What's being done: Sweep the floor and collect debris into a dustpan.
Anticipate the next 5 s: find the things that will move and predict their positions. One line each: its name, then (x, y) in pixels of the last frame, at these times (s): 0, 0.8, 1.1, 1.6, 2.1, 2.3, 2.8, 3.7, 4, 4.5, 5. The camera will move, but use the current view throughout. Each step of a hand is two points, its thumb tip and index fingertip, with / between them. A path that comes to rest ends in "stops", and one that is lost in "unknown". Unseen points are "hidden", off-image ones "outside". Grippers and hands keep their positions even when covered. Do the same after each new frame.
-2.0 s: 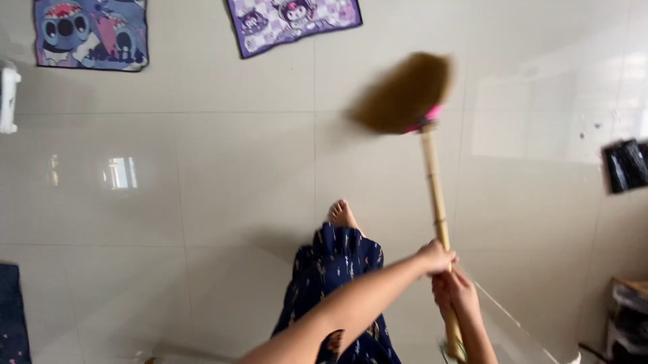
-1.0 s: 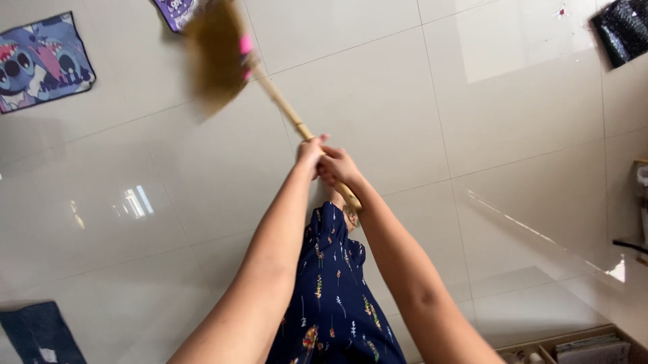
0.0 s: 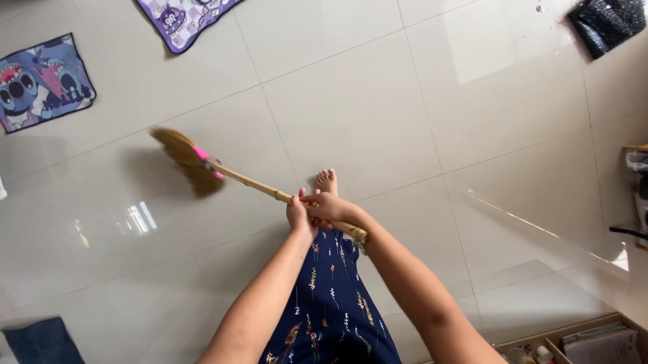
grass broom with bamboo handle: (238, 177) (562, 77) (550, 104) outside outside outside outside outside outside outside outside
left hand: (293, 194)/(299, 191) (530, 203)/(530, 207) (510, 195)/(501, 209) (617, 149)/(605, 161) outside outside outside outside outside outside outside
right hand: (304, 208)/(296, 200) (530, 216)/(534, 195) (490, 177)/(480, 178) (565, 144)/(554, 144) (582, 73)/(569, 76) outside/(631, 26) outside outside outside outside outside

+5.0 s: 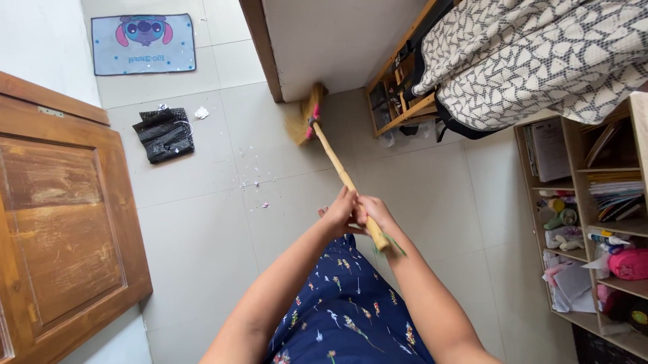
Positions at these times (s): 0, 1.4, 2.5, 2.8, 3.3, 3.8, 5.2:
grass broom with bamboo handle: (328, 150) (333, 220) (345, 269) (382, 294) outside (563, 339) (447, 250)
left hand: (355, 190)/(357, 188) (317, 247)/(319, 248) (338, 297)/(339, 302) (361, 319)/(352, 326) outside (519, 342)/(505, 337) (452, 282)/(452, 291)
right hand: (359, 195)/(356, 205) (318, 260)/(316, 261) (320, 351)/(324, 340) outside/(347, 356) outside (510, 342)/(508, 341) (471, 303)/(467, 302)

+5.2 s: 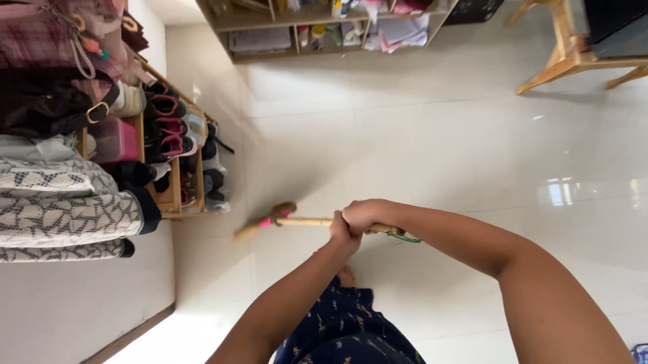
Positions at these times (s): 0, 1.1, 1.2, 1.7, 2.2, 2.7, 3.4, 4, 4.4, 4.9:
grass broom with bamboo handle: (301, 221) outside outside (191, 16) (217, 76) (270, 154) (297, 245) outside outside (249, 326)
left hand: (340, 212)/(351, 210) (226, 21)/(229, 27) (221, 18)/(226, 26) (207, 7)/(222, 23) (267, 65)/(279, 71) (313, 164)/(323, 171) (334, 224)/(346, 229) (296, 349)/(301, 356) outside (264, 329)/(273, 325)
right hand: (352, 214)/(353, 213) (219, 26)/(220, 30) (216, 30)/(220, 36) (230, 53)/(228, 48) (274, 89)/(268, 86) (315, 195)/(318, 192) (344, 282)/(339, 276) outside outside (264, 332)/(261, 342)

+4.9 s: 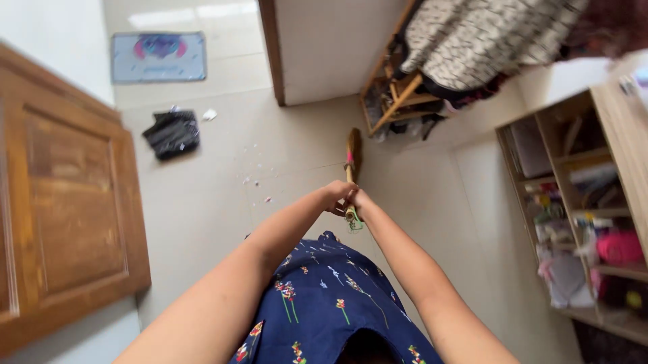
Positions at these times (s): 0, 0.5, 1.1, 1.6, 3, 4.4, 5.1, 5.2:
grass broom with bamboo handle: (350, 174) (269, 137) (273, 143) (240, 102) (247, 98) (238, 81) (218, 266) (200, 288)
black plastic bag: (172, 133) (172, 133) (172, 133) (172, 133) (172, 133) (143, 66) (151, 90) (151, 90)
left hand: (357, 187)/(354, 194) (316, 163)/(313, 163) (300, 151)/(298, 157) (297, 98)/(292, 106) (286, 77)/(297, 73) (286, 69)/(287, 71) (235, 223)/(239, 222) (218, 244)/(223, 241)
right hand: (339, 187)/(329, 186) (311, 170)/(305, 169) (280, 155)/(280, 155) (316, 92)/(308, 88) (301, 72)/(297, 71) (298, 75)/(289, 72) (246, 221)/(243, 224) (226, 242)/(225, 245)

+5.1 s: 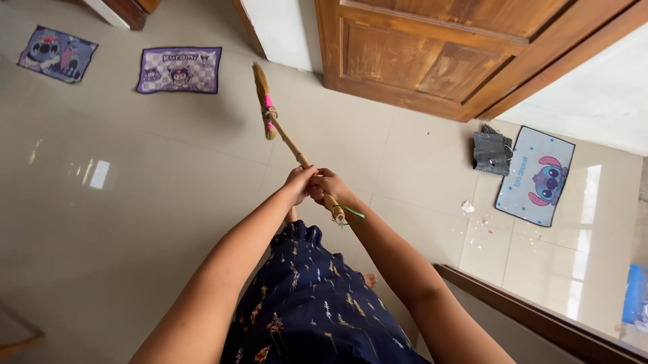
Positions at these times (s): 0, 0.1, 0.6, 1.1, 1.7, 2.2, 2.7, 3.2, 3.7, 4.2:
grass broom with bamboo handle: (287, 142) (279, 121) (255, 63) (379, 122) (326, 105) (440, 131) (471, 143) (472, 120) (433, 57) (330, 27)
black plastic bag: (492, 152) (492, 152) (492, 152) (492, 152) (492, 152) (492, 152) (510, 170) (498, 178) stops
left hand: (316, 169)/(317, 172) (308, 148)/(309, 153) (274, 85)/(275, 91) (370, 160)/(370, 164) (350, 152)/(346, 154) (435, 156)/(433, 165) (446, 160)/(442, 170) (444, 139)/(437, 147) (417, 77)/(405, 84) (347, 45)/(340, 45)
right hand: (310, 179)/(310, 175) (302, 156)/(302, 154) (274, 89)/(274, 90) (356, 147)/(358, 149) (353, 143)/(348, 143) (436, 156)/(434, 156) (450, 174)/(445, 175) (447, 144)/(444, 146) (407, 64)/(398, 67) (329, 14)/(324, 30)

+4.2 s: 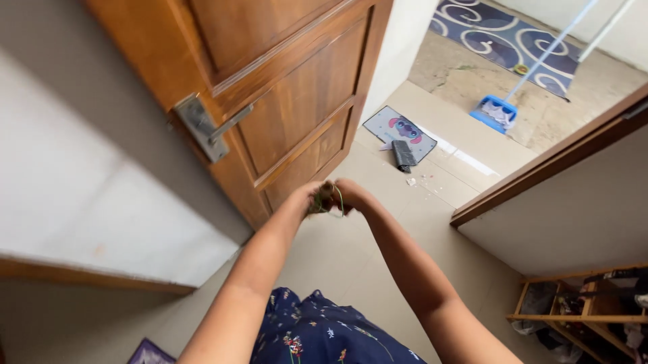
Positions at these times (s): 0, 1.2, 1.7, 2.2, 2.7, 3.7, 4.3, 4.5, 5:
grass broom with bamboo handle: (324, 194) (221, 233) (234, 247) (314, 194) (330, 232) (301, 219) (365, 157) (350, 165) (358, 158)
wooden panel door with metal handle: (273, 86) (290, 69) (321, 150) (446, 139) (459, 138) stops
left hand: (338, 190)/(335, 194) (210, 191)/(212, 191) (222, 217)/(227, 215) (304, 195)/(315, 199) (333, 207)/(340, 205) (331, 208)/(343, 218) (381, 179)/(379, 177) (380, 198)/(375, 194) (370, 184)/(371, 185)
right hand: (328, 188)/(331, 198) (222, 126)/(219, 118) (331, 177)/(322, 167) (471, 199)/(469, 191) (449, 239)/(442, 237) (329, 226)/(333, 227) (376, 182)/(373, 181) (376, 199)/(373, 200) (363, 186)/(361, 188)

